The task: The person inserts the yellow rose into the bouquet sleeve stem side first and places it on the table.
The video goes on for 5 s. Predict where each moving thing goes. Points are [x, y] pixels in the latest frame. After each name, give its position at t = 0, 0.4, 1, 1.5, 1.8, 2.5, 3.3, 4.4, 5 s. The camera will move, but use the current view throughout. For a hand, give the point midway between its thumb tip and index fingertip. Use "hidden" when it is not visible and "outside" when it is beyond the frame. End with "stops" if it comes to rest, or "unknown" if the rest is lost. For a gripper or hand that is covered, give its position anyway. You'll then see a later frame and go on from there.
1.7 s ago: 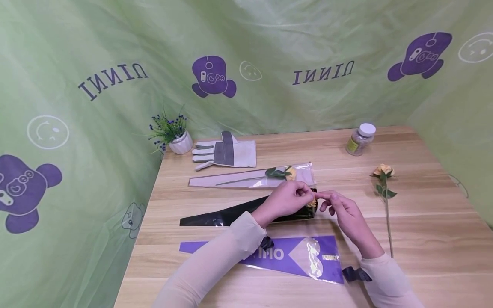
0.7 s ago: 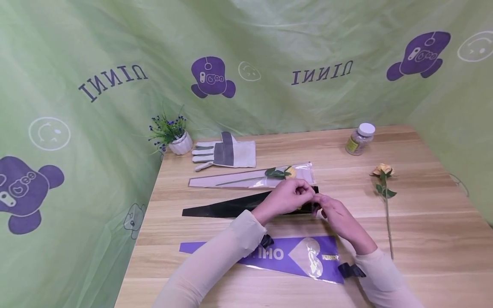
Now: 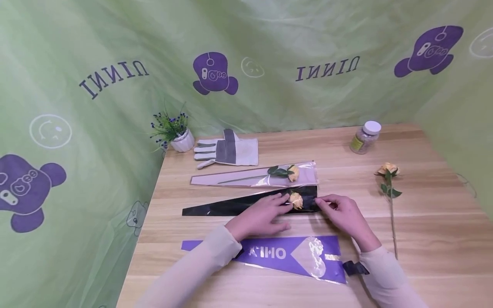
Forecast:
black bouquet sleeve: [250, 204] [252, 203] [261, 206] stops
purple bouquet sleeve: [273, 254] [273, 254] [269, 250] [262, 240] [261, 241] [260, 240] [261, 241] [258, 240] [257, 239]
left hand: [293, 215] [292, 222] [305, 275] [298, 265] [298, 266] [299, 263] [308, 267] [307, 254] [307, 239]
right hand: [318, 203] [324, 211] [332, 254] [322, 235] [322, 239] [328, 238] [323, 242] [313, 247] [320, 238]

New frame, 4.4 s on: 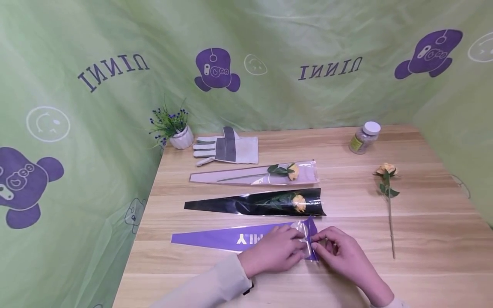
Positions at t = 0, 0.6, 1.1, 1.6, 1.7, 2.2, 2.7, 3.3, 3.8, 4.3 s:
yellow rose: [389, 197] [389, 197] [389, 197] [389, 193] [388, 192] [387, 193] [375, 204] [385, 214] [371, 216] [363, 219]
left hand: [308, 252] [307, 237] [308, 239] [307, 238] [306, 237] [306, 237] [308, 236] [309, 234] stops
right hand: [314, 246] [321, 237] unknown

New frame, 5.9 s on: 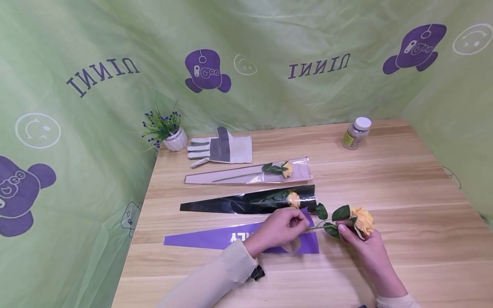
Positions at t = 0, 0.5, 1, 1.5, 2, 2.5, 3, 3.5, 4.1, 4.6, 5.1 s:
yellow rose: [327, 225] [322, 226] [318, 226] [318, 226] [317, 226] [316, 228] [314, 227] [313, 228] [313, 229] [299, 236] [300, 239]
right hand: [340, 226] [335, 227] [325, 228] [323, 228] [333, 229] [328, 233] [328, 229] [322, 231] [311, 241] [317, 245] [317, 247]

